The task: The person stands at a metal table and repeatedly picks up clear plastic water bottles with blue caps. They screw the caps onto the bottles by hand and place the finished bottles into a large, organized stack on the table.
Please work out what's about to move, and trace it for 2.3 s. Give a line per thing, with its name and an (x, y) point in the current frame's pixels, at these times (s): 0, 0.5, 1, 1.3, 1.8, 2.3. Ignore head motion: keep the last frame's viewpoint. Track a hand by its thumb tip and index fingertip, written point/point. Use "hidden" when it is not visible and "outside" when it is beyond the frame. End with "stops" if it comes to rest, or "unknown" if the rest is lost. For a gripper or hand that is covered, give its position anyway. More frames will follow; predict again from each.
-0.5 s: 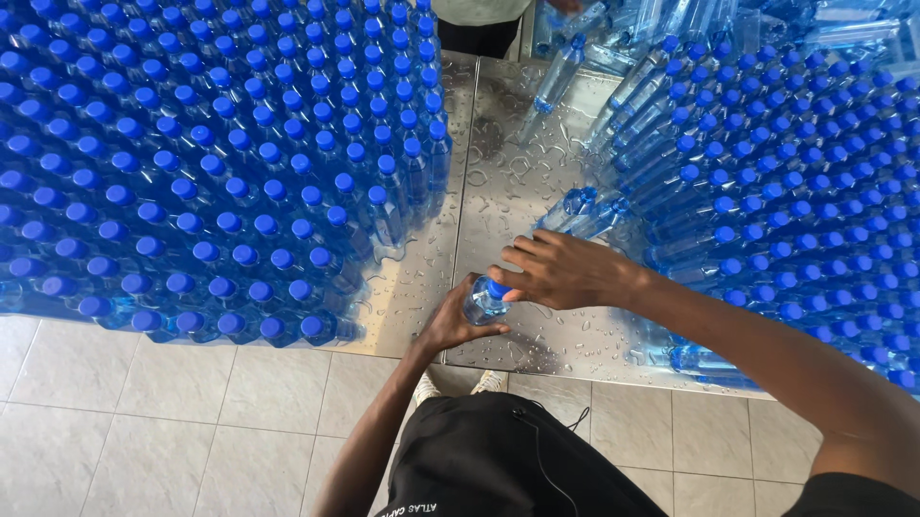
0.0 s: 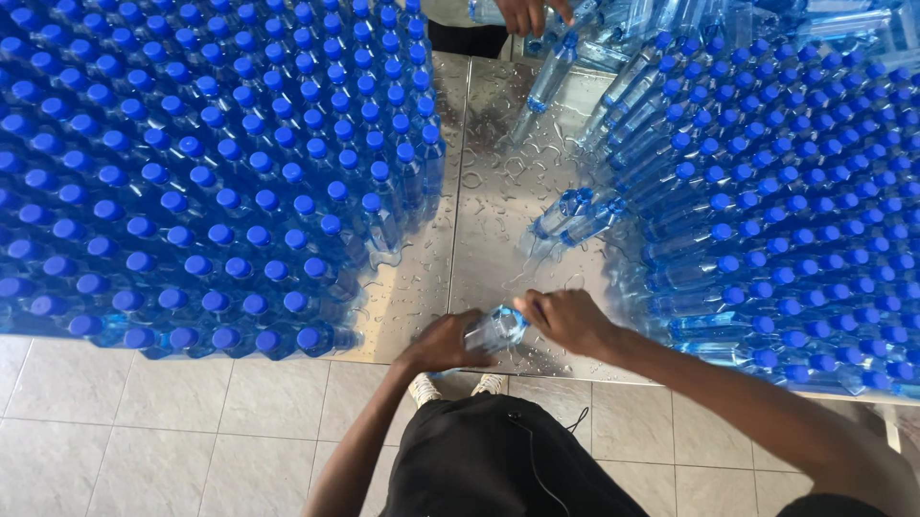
clear water bottle with blue cap: (496, 329) (527, 344) (645, 338) (703, 347) hidden hidden
clear water bottle with blue cap: (331, 340) (331, 340) (331, 340) (331, 340) (331, 340) (369, 326)
left hand: (495, 365)/(487, 325) (522, 344)/(542, 327) (636, 370)/(631, 308) (503, 366)/(506, 337) (366, 340)/(301, 350) (398, 319)/(352, 314)
right hand: (515, 302)/(540, 322) (563, 361)/(581, 375) (661, 336)/(671, 328) (711, 329)/(734, 328) (369, 336)/(361, 318) (383, 338)/(371, 302)

